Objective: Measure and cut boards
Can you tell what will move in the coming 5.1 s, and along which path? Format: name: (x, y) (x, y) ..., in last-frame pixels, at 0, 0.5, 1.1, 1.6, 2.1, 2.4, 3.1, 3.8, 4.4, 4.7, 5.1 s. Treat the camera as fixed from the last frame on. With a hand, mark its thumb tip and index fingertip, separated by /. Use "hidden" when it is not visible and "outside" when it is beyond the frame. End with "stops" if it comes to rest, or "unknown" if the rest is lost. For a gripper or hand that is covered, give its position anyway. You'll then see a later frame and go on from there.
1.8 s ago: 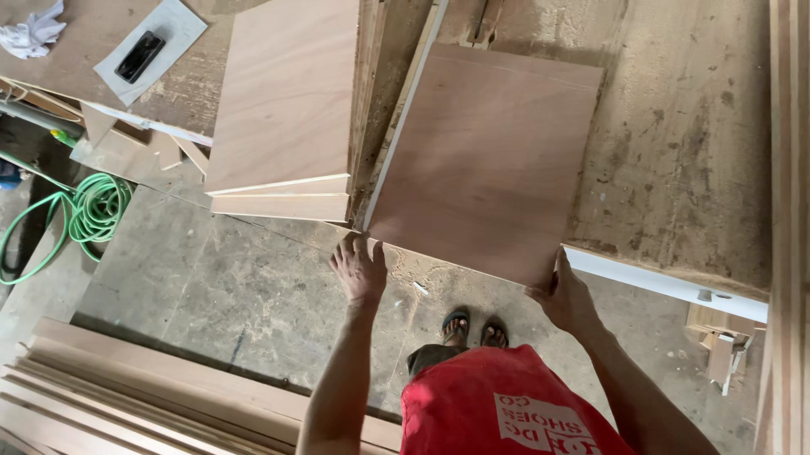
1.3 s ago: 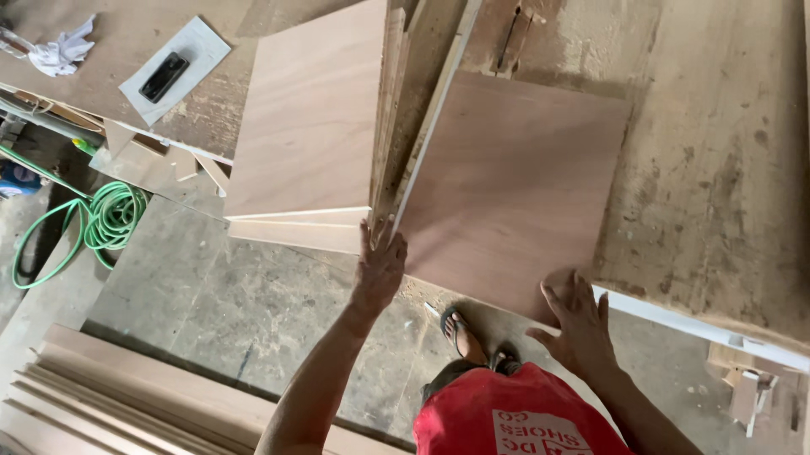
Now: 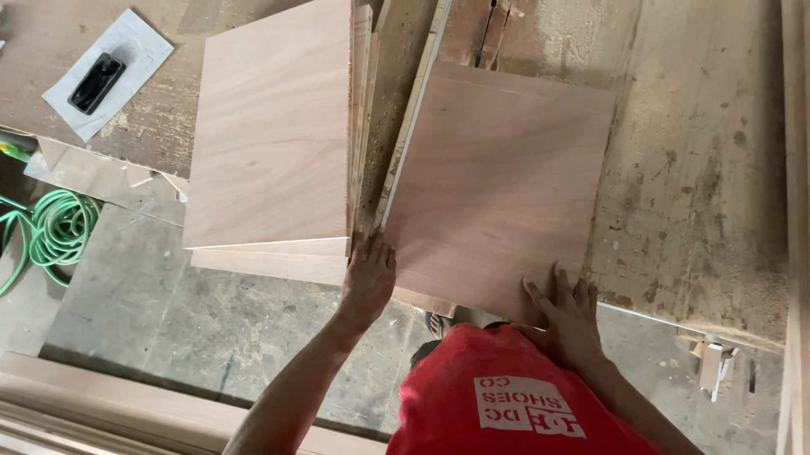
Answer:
dark plywood panel: (496, 190) (498, 183) (503, 170) (510, 146) (514, 142) (519, 125) (533, 82) (548, 42) (553, 8) outside outside
left hand: (388, 268)/(391, 249) (388, 263)/(393, 242) (393, 245)/(396, 225) (399, 223)/(404, 206) (400, 223)/(407, 209) (406, 208)/(411, 194) (414, 165)/(420, 152) (428, 120)/(439, 105) (432, 90)/(446, 77) (437, 71)/(448, 62) (444, 54)/(452, 40)
right hand: (514, 331)/(527, 283) (515, 323)/(525, 277) (517, 304)/(529, 258) (524, 281)/(535, 234) (512, 270)/(517, 235) (518, 251)/(520, 220) (527, 204)/(532, 173) (537, 158)/(541, 132) (545, 125)/(548, 99) (552, 104)/(553, 78) (557, 82)/(558, 56)

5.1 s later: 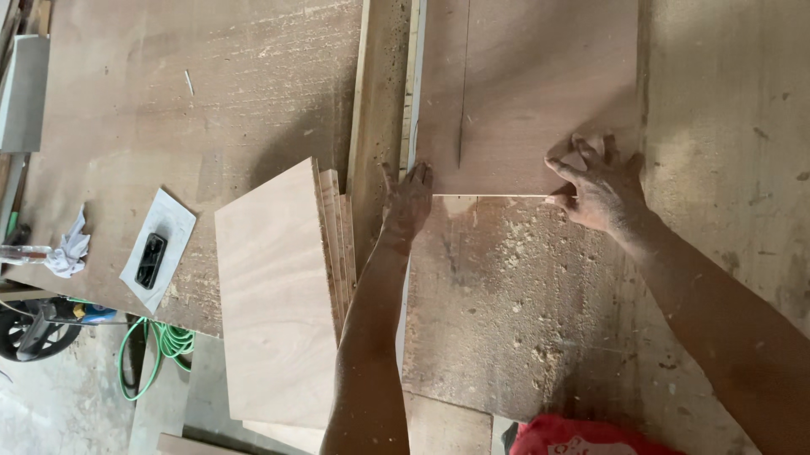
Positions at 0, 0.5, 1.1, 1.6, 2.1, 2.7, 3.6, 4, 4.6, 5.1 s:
dark plywood panel: (528, 86) (529, 72) (534, 53) (554, 26) (589, 18) (581, 49) (692, 193) (681, 263) (664, 360) (669, 361)
pale narrow plywood strip: hidden hidden hidden (448, 14) outside outside (283, 236) (284, 312) (286, 306) (274, 330)
left hand: (425, 190)/(430, 169) (428, 169)/(429, 153) (426, 156)/(429, 141) (424, 114)/(433, 98) (428, 63)/(425, 56) (474, 30)/(445, 38) (301, 327)/(314, 337) (295, 390)/(314, 397) (306, 370)/(293, 365) (341, 388)/(303, 380)
right hand: (557, 200)/(552, 165) (556, 177)/(552, 142) (556, 162)/(553, 126) (557, 153)/(555, 118) (637, 101)/(662, 86) (645, 65)/(688, 49) (738, 282)/(796, 273) (731, 365)/(782, 354) outside outside

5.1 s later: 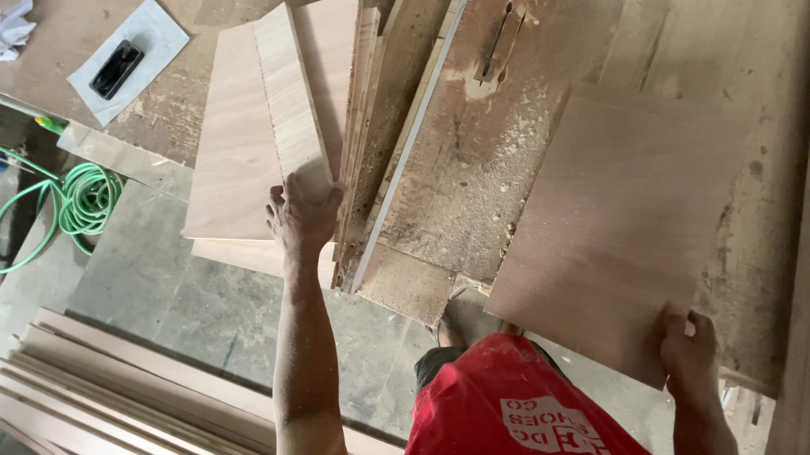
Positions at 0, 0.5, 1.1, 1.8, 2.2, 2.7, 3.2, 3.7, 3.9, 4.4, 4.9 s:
dark plywood panel: (620, 230) (571, 247) (564, 238) (567, 239) stops
pale narrow plywood strip: (294, 107) (285, 111) (296, 116) (306, 107) (310, 106) (308, 113) (299, 109) (296, 111) (296, 124) (285, 125) (229, 106)
stack of plywood panels: (266, 133) (266, 133) (266, 133) (266, 133) (266, 133) (266, 133) (266, 133) (266, 133) (266, 133) (266, 140) (246, 120)
left hand: (341, 188)/(300, 178) (343, 190)/(287, 175) (332, 194)/(303, 186) (341, 199)/(301, 179) (343, 205)/(305, 182) (340, 210)/(304, 189) (338, 209)/(299, 183) (352, 221)/(309, 188) (356, 249)/(319, 221) (306, 262)/(306, 214) (230, 239)/(208, 158)
right hand: (677, 304)/(690, 314) (630, 327)/(619, 339) (606, 331)/(630, 313) (627, 350)/(629, 363) (601, 343)/(588, 351) (717, 393)/(699, 395) (710, 364)/(767, 399) (708, 359)/(722, 396) (679, 355)/(705, 382) (659, 347)/(673, 359) (661, 345)/(654, 355)

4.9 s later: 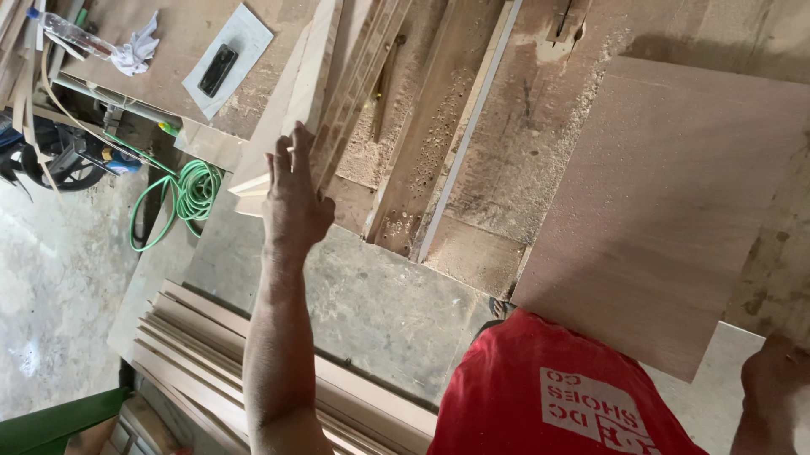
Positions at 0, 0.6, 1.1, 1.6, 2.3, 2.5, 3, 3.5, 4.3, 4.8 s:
pale narrow plywood strip: (311, 76) (296, 72) (285, 60) (269, 46) (287, 61) (320, 71) (359, 92) (360, 80) (695, 181) (706, 183)
stack of plywood panels: (323, 101) (321, 94) (320, 91) (322, 87) (335, 100) (351, 111) stops
yellow tape measure: hidden hidden hidden hidden hidden (424, 202) (533, 259) (586, 286) (712, 302) (722, 312)
left hand: (312, 202)/(294, 125) (315, 202)/(288, 120) (314, 199)/(286, 118) (310, 194)/(280, 110) (340, 207)/(309, 128) (384, 212)/(349, 148) (416, 195)/(381, 174) (409, 145)/(353, 125) (625, 286)/(612, 241) (658, 260)/(654, 255)
right hand: (784, 333)/(774, 344) (530, 223)/(533, 215) (398, 139)/(403, 129) (348, 127)/(355, 118) (376, 178)/(389, 163) (416, 222)/(414, 189) (545, 229)/(520, 238) (580, 278)/(571, 257) (682, 306)/(728, 288) (674, 321)/(723, 289)

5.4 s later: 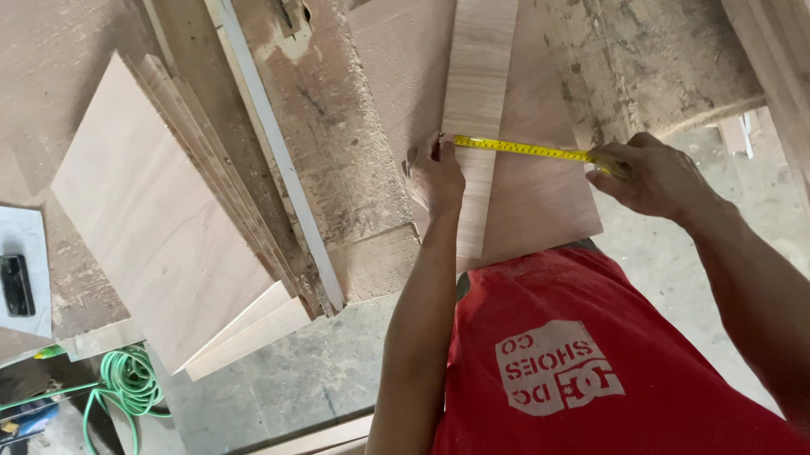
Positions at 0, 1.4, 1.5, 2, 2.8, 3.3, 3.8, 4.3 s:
dark plywood panel: (519, 126) (519, 126) (519, 126) (519, 126) (519, 126) (475, 125) (443, 153) (383, 178)
pale narrow plywood strip: (476, 114) (472, 117) (474, 116) (478, 63) (342, 106) (172, 243) (179, 244) (198, 256)
yellow tape measure: (614, 166) (616, 170) (618, 168) (653, 110) (667, 64) stops
left hand: (447, 140)/(438, 134) (438, 139)/(439, 142) (438, 139)/(439, 141) (457, 143)/(426, 135) (407, 236)/(363, 221) (229, 278)/(190, 285) (228, 274)/(200, 285) (352, 290)/(332, 279)
right hand: (592, 178)/(591, 153) (596, 182)/(599, 151) (597, 183)/(599, 151) (624, 116)/(650, 78) (584, 149)/(603, 178) (568, 169)/(571, 188) (542, 191)/(541, 207) (470, 219)/(477, 189)

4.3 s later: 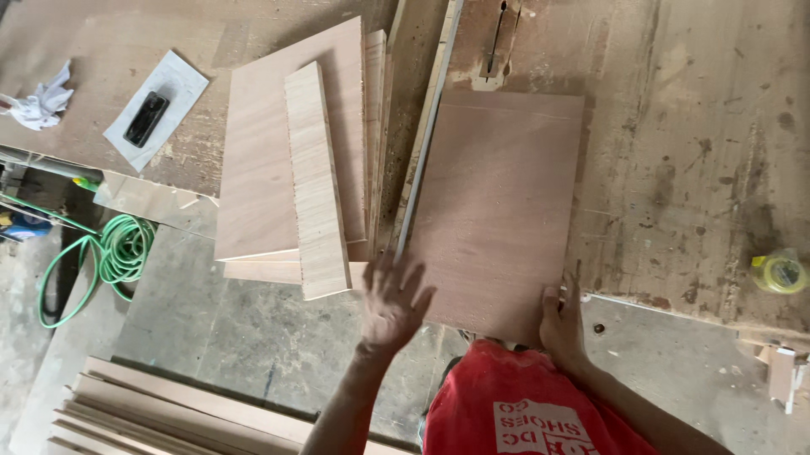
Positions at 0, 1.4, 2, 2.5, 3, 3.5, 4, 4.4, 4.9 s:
dark plywood panel: (496, 215) (498, 147) (510, 122) (520, 78) (531, 40) outside outside outside outside
left hand: (433, 281)/(423, 263) (409, 255)/(425, 218) (421, 213)/(431, 196) (431, 163)/(438, 157) (439, 128)/(451, 115) (449, 88)/(460, 78) (461, 46)/(468, 40) (461, 34)/(470, 26) (463, 32)/(471, 19)
right hand: (553, 288)/(568, 270) (521, 277)/(532, 230) (523, 244)/(532, 208) (530, 196)/(538, 165) (543, 158)/(548, 126) (549, 116)/(555, 86) (555, 78)/(562, 47) (559, 59)/(565, 29) (562, 48)/(567, 20)

